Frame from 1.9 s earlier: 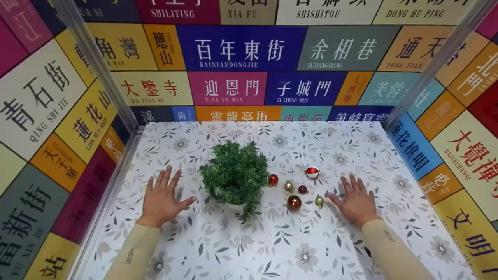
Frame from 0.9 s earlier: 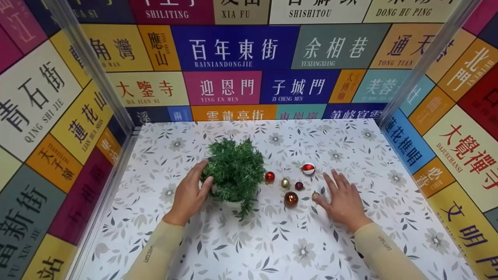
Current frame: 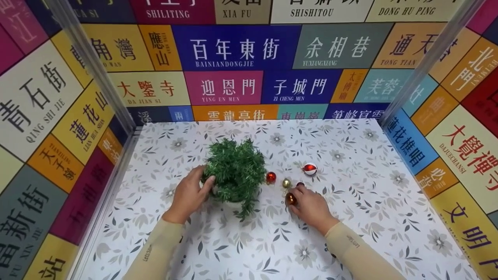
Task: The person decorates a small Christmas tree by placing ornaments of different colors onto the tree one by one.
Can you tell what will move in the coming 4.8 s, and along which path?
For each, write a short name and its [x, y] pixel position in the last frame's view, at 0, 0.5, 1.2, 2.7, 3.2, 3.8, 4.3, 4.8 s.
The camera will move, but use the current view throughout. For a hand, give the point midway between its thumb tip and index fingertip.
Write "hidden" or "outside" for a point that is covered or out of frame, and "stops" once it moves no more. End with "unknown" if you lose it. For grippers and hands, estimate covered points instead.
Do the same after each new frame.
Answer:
large copper ball ornament: [291, 200] [293, 200] [294, 198] [280, 199] [270, 201] [259, 203] [251, 203] [247, 203]
right hand: [294, 195] [295, 196] [296, 194] [284, 195] [276, 198] [263, 199] [256, 199] [252, 200]

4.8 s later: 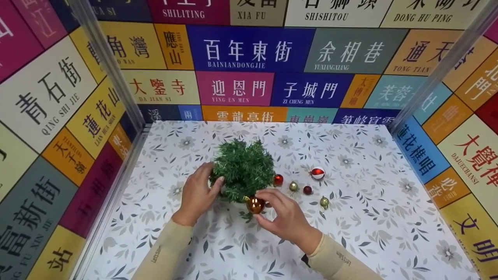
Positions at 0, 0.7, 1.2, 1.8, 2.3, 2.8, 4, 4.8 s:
large copper ball ornament: [255, 205] [252, 204] [250, 204] [250, 204] [248, 209] [236, 211] stops
left hand: [224, 166] [235, 192] [244, 199] [243, 198] [236, 197] [238, 196] [241, 196] [233, 198]
right hand: [261, 202] [257, 201] [256, 201] [255, 202] [254, 205] [253, 206] [245, 200] [248, 200]

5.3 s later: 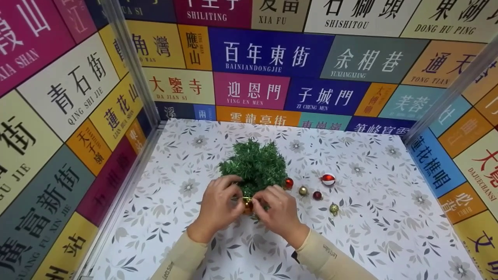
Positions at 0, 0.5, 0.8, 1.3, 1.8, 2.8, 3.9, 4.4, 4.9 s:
large copper ball ornament: [247, 208] [249, 208] [256, 207] [259, 207] stops
left hand: [243, 194] [247, 192] [252, 190] [255, 190] [260, 186] [259, 187] [257, 189] [260, 184] [259, 177]
right hand: [260, 195] [260, 198] [266, 194] [271, 193] [275, 190] [273, 192] [270, 194] [275, 193] [290, 196]

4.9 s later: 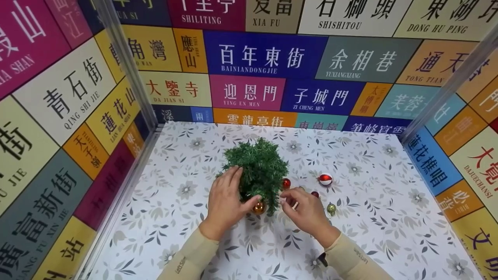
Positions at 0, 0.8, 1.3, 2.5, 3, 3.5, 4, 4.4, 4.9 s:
large copper ball ornament: [259, 207] [259, 207] [259, 207] [259, 207] [259, 207] [259, 207] [254, 208] [249, 208] [244, 208]
right hand: [287, 196] [309, 198] [323, 198] [337, 203] stops

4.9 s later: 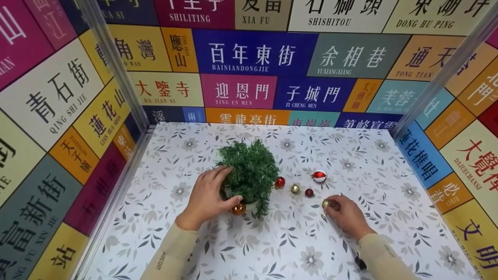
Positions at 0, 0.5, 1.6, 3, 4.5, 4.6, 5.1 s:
small textured gold ball ornament: [326, 205] [326, 204] [326, 204] [322, 196] [282, 193] stops
left hand: [241, 178] [240, 178] [239, 178] [240, 177] [244, 177] [244, 177] [253, 183]
right hand: [330, 201] [330, 201] [330, 201] [326, 194] [286, 190] stops

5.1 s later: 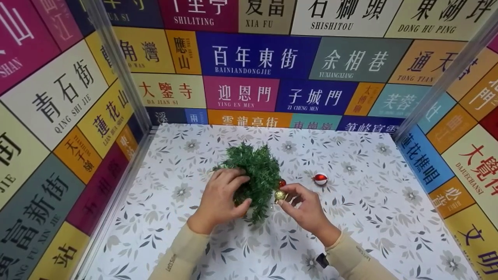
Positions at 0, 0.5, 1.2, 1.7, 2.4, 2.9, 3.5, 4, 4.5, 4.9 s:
small textured gold ball ornament: [280, 195] [278, 194] [276, 199] [279, 204] hidden hidden [268, 201] [270, 197] [268, 201] [268, 201]
left hand: [255, 185] [268, 197] [266, 194] [267, 194] [267, 192] [268, 191] [267, 182] stops
right hand: [284, 193] [282, 192] [281, 196] [280, 199] [271, 200] [272, 199] [277, 187] [277, 184] [277, 189] [276, 188]

